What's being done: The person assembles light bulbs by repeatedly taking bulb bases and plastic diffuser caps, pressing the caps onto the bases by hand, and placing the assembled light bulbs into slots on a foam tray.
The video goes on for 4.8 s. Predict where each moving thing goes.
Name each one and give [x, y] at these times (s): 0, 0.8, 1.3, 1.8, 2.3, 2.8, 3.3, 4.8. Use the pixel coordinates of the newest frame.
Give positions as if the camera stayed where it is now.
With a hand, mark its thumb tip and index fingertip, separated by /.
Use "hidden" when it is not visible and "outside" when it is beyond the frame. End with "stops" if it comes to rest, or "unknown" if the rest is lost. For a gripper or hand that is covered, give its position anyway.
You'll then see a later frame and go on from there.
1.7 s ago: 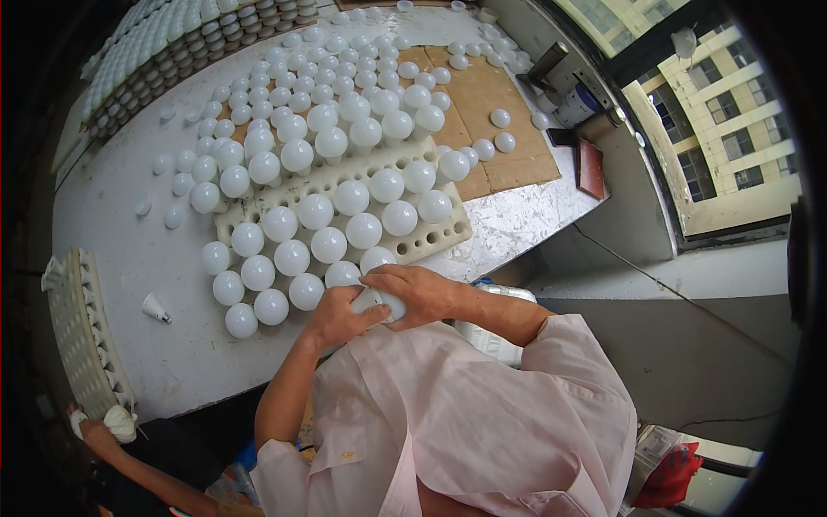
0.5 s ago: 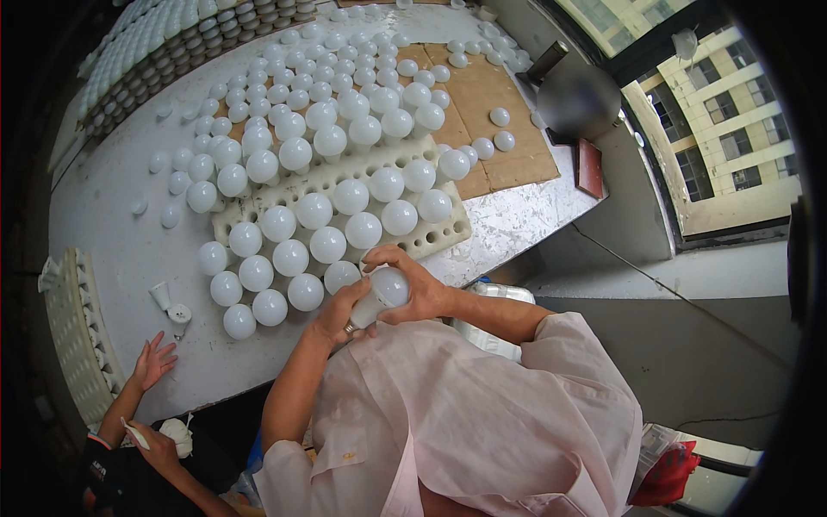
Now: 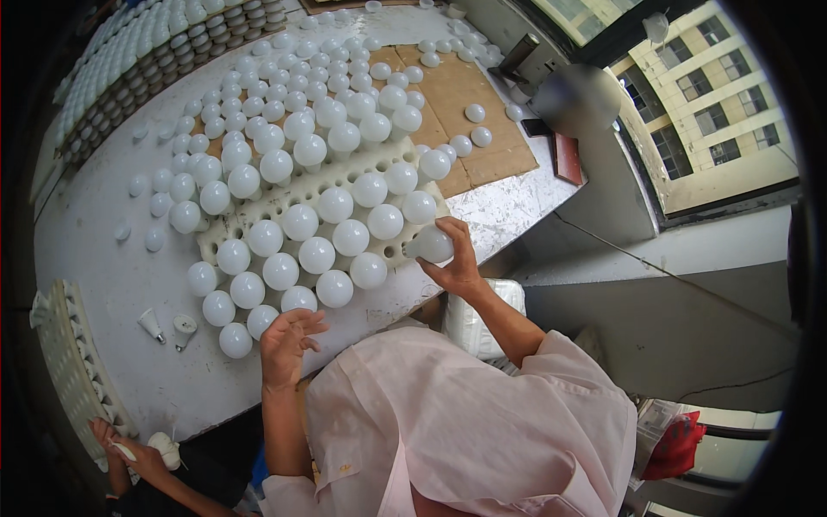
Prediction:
white light bulb: [430, 244] [399, 241] stops
white bulb base: [185, 328] [178, 323] [200, 360] [200, 395] [254, 376] [431, 267] [401, 313] [380, 356]
white diffuser cap: [446, 154] [446, 154] [446, 154] [446, 154] [448, 155] [450, 234] [417, 272] [394, 295]
left hand: [298, 326]/[310, 314] [191, 331]/[173, 329] [209, 350]/[202, 350] [195, 385]/[196, 379] [247, 383]/[235, 362] [394, 306]/[397, 282] [384, 321]/[389, 302] [369, 355]/[368, 326]
right hand: [420, 260]/[438, 222] [432, 255]/[456, 219] [429, 241]/[439, 218] [438, 226]/[434, 199] [441, 172]/[446, 145] [455, 254]/[421, 214] [440, 274]/[391, 249] [419, 290]/[359, 279]

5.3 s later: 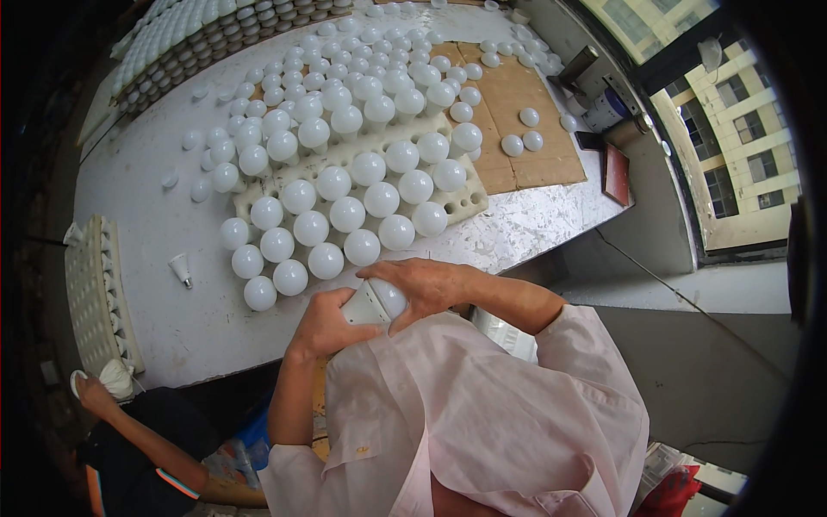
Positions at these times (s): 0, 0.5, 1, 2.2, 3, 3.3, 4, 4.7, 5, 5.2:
white bulb base: [362, 308] [362, 306] [366, 304] [475, 173] hidden hidden hidden hidden hidden hidden
white diffuser cap: [388, 299] [385, 306] [389, 301] [495, 164] [477, 163] stops
white bulb base: hidden hidden hidden hidden [172, 273] [172, 273] [171, 296] [237, 302] [366, 262] [376, 255]
white diffuser cap: [532, 141] [532, 141] [532, 141] [532, 141] [495, 141] [504, 158] [520, 231] [443, 220] [411, 227] [413, 226]
left hand: [377, 332]/[368, 306] [383, 318]/[370, 301] [389, 308]/[371, 297] [396, 268]/[401, 266] [317, 297]/[319, 291] [220, 292]/[214, 290] [180, 286]/[184, 305] [253, 309]/[246, 283] [382, 286]/[386, 267] [391, 279]/[396, 259]
right hand: [397, 333]/[363, 275] [387, 322]/[359, 289] [384, 315]/[360, 292] [474, 183]/[498, 148] [490, 168]/[494, 142] [494, 167]/[504, 146] [523, 229]/[523, 210] [453, 240]/[432, 193] [427, 235]/[394, 205] [429, 233]/[397, 203]

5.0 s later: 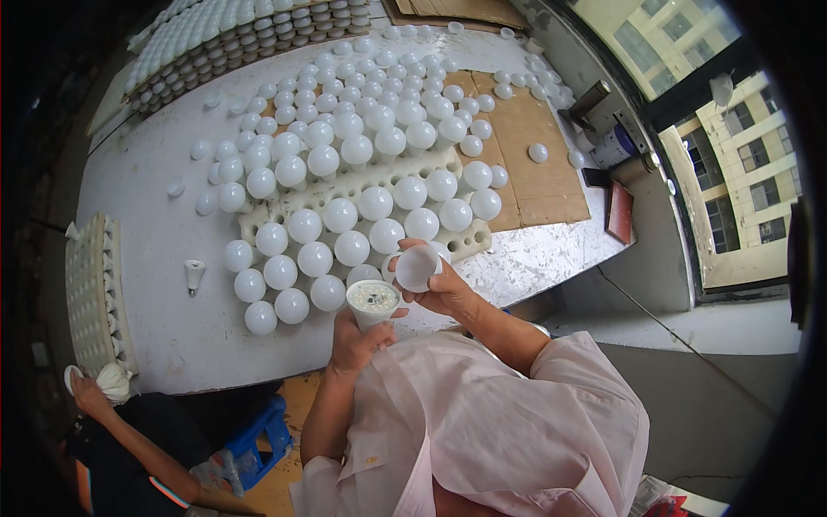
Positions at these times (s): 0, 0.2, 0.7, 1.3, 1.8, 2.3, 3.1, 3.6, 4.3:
white bulb base: [372, 304] [382, 298] [379, 298] [366, 302] [364, 322] [363, 327] [369, 325] [476, 241] hidden
white diffuser cap: [417, 269] [420, 267] [416, 269] [404, 272] [392, 316] [388, 324] [388, 306] [501, 244] [464, 246]
left hand: [385, 324]/[390, 305] [395, 319]/[400, 298] [391, 320]/[397, 299] [380, 322]/[384, 302] [379, 346]/[374, 331] [378, 350]/[373, 334] [370, 316]/[385, 318] [307, 333]/[322, 324] [199, 312]/[183, 297]
right hand: [433, 280]/[402, 245] [435, 278]/[405, 243] [430, 279]/[403, 246] [409, 298]/[390, 252] [392, 344]/[364, 295] [390, 347]/[356, 302] [383, 338]/[372, 282] [477, 256]/[510, 226] [485, 260]/[498, 225]

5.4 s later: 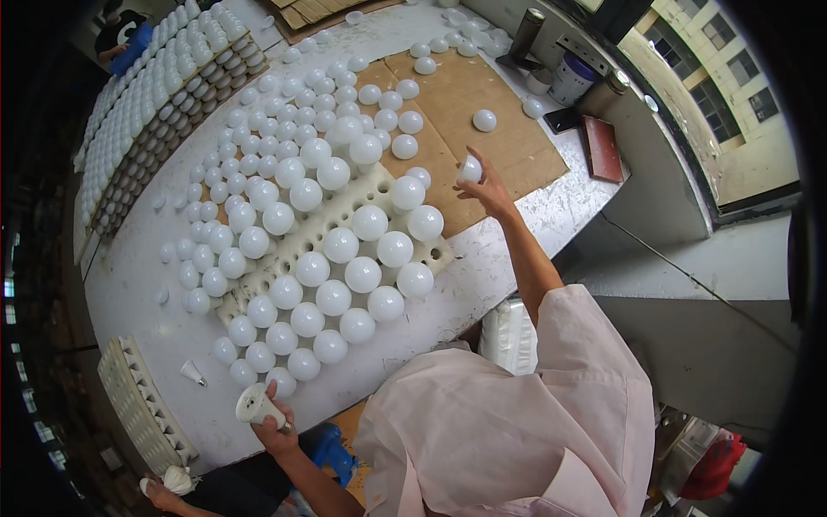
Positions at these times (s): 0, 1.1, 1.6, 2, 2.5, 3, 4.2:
white bulb base: [260, 407] [320, 423] [320, 431] [319, 431] [312, 442] [308, 412] hidden
white diffuser cap: [469, 169] [384, 348] [380, 374] [378, 376] [377, 379] [354, 333] [459, 237]
left hand: [269, 417]/[263, 390] [364, 394]/[367, 367] [369, 406]/[362, 386] [370, 407]/[361, 385] [366, 410]/[361, 392] [311, 348]/[356, 351] [235, 400]/[236, 393]
right hand: [454, 185]/[466, 157] [383, 384]/[365, 327] [374, 403]/[345, 364] [371, 406]/[337, 378] [364, 409]/[339, 395] [344, 388]/[325, 331] [473, 253]/[470, 215]

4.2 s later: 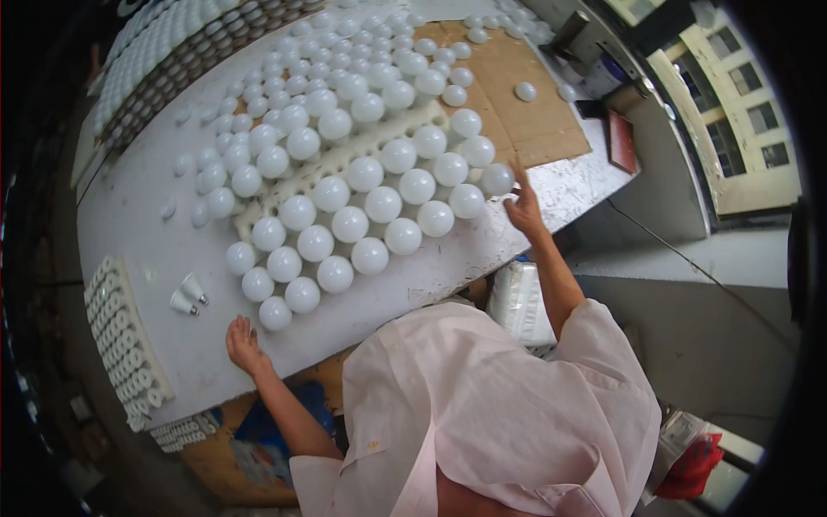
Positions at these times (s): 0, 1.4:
left hand: [234, 328]/[234, 321] [252, 293]/[264, 286]
right hand: [508, 198]/[512, 161] [507, 166]/[501, 157]

